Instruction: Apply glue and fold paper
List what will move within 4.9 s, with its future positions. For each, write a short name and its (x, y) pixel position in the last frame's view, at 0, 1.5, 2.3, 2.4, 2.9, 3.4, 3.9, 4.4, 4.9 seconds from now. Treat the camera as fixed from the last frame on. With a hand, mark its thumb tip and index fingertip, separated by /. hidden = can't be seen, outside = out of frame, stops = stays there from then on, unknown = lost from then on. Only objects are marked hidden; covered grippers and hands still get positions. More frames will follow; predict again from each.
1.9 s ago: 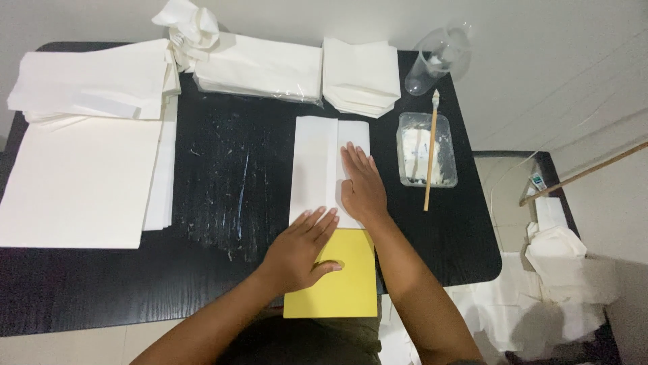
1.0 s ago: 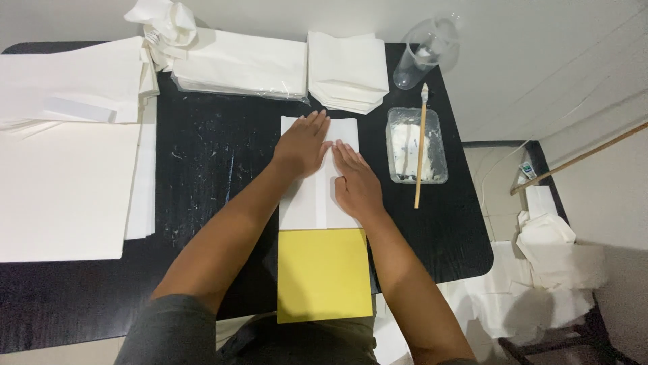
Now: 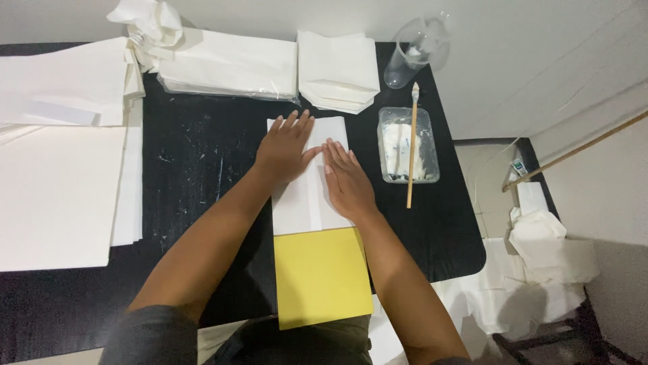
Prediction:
left hand: (322, 152)/(313, 123) (309, 224)/(313, 190) (310, 263)/(316, 221) (307, 256)/(313, 219) (311, 155)/(307, 128) (293, 229)/(295, 217) (288, 154)/(281, 140) (289, 151)/(276, 139) (288, 151)/(274, 134)
right hand: (327, 167)/(323, 145) (329, 166)/(330, 144) (327, 165)/(331, 144) (326, 165)/(329, 143) (320, 163)/(324, 142) (313, 161)/(321, 141) (315, 149)/(315, 140) (308, 148)/(322, 135) (311, 147)/(324, 129)

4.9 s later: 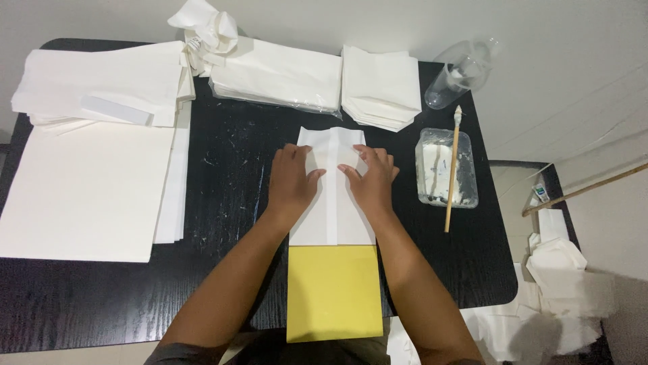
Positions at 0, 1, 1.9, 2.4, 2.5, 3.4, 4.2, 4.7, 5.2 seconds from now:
left hand: (320, 168)/(307, 149) (338, 196)/(338, 172) (352, 189)/(348, 177) (343, 191)/(340, 186) (342, 190)/(342, 185) (344, 190)/(343, 184) (343, 188)/(342, 185) (350, 193)/(335, 150) (339, 217)/(335, 180)
right hand: (342, 165)/(357, 147) (351, 189)/(353, 146) (359, 183)/(365, 141) (358, 181)/(364, 142) (358, 182)/(364, 142) (357, 182)/(362, 143) (357, 180)/(362, 143) (357, 183)/(359, 142) (350, 174)/(342, 153)

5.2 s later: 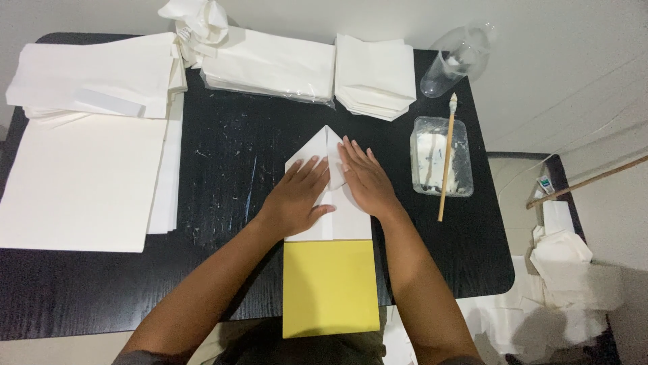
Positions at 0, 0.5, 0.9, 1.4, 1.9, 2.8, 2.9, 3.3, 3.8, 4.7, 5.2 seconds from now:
left hand: (333, 208)/(330, 171) (328, 212)/(328, 184) (332, 218)/(327, 190) (320, 223)/(324, 198) (338, 183)/(339, 144) (339, 209)/(346, 141) (339, 209)/(346, 141) (340, 210)/(347, 141) (324, 229)/(325, 186) (336, 192)/(340, 147) (317, 213)/(323, 198)
right hand: (345, 165)/(337, 144) (341, 164)/(337, 143) (332, 171)/(337, 144) (322, 186)/(336, 145) (318, 199)/(338, 146) (340, 173)/(363, 136) (355, 162)/(373, 133) (326, 187)/(346, 146) (321, 197)/(345, 145) (339, 169)/(344, 145) (332, 175)/(342, 146)

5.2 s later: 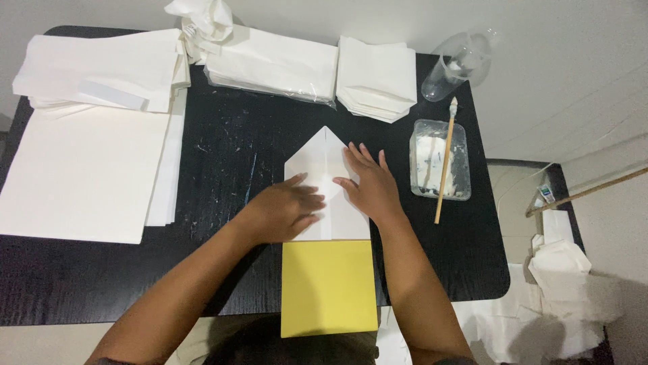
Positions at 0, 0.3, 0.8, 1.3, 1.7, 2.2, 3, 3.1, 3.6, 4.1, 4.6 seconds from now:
white paper bag wrapped around yellow card: (326, 231) (326, 232) (328, 232) (330, 232) (329, 234) (330, 236) (323, 232) (326, 233) (337, 234) (338, 237) (339, 247)
left hand: (317, 216)/(324, 202) (304, 184)/(325, 168) (305, 185)/(321, 177) (319, 195)/(325, 179) (321, 179)/(323, 176) (322, 172)/(312, 155) (321, 163)/(300, 152) (321, 159)/(301, 155) (324, 184)/(311, 158) (323, 188)/(313, 163) (324, 188)/(314, 170)
right hand: (334, 179)/(345, 151) (341, 193)/(327, 182) (335, 196)/(327, 192) (332, 189)/(325, 189) (330, 171)/(327, 169) (354, 162)/(362, 158) (328, 180)/(344, 150) (330, 179)/(343, 149) (342, 175)/(352, 149) (343, 172)/(352, 161) (336, 176)/(349, 172)

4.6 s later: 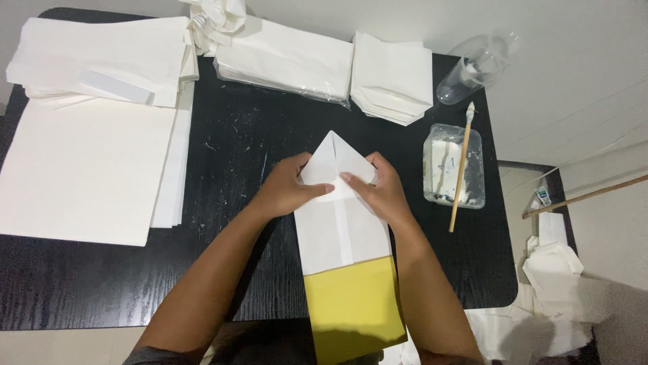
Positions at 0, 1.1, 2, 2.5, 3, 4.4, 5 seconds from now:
white paper bag wrapped around yellow card: (346, 248) (335, 264) (341, 259) (339, 262) (342, 259) (340, 259) (336, 259)
left hand: (334, 189)/(323, 169) (333, 162)/(339, 161) (312, 167)/(318, 160) (328, 172)/(341, 162) (331, 177)/(334, 168) (333, 180)/(337, 158) (328, 160)/(332, 156)
right hand: (345, 175)/(359, 172) (318, 190)/(337, 178) (331, 184)/(348, 176) (329, 184)/(346, 176) (338, 181)/(352, 173) (341, 173)/(355, 171) (328, 191)/(346, 174)

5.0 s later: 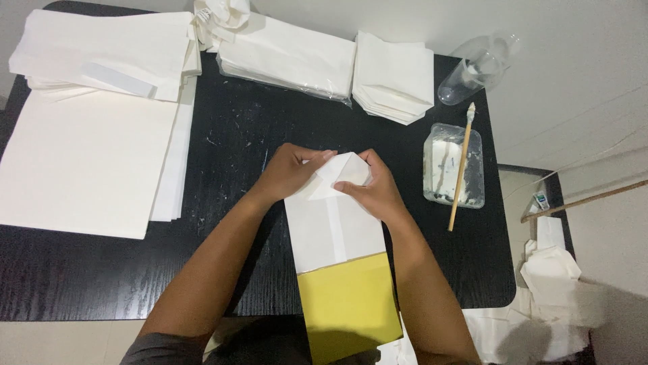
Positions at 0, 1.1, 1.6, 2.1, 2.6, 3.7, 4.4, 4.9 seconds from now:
white paper bag wrapped around yellow card: (339, 253) (336, 249) (326, 238) (327, 242) (324, 232) stops
wooden glue brush: (462, 166) (462, 166) (462, 166) (462, 166) (462, 166) (462, 166) (552, 194) (533, 168)
left hand: (332, 155)/(336, 151) (321, 156)/(321, 155) (316, 146)/(321, 145) (340, 177)/(329, 135) (332, 176)/(329, 160) (334, 178)/(328, 159) stops
right hand: (332, 187)/(350, 170) (343, 165)/(362, 162) (342, 157)/(360, 159) (348, 156)/(363, 160) (373, 146)/(372, 153) (468, 179)/(455, 166) (538, 180)/(520, 167) (491, 154)/(493, 154)

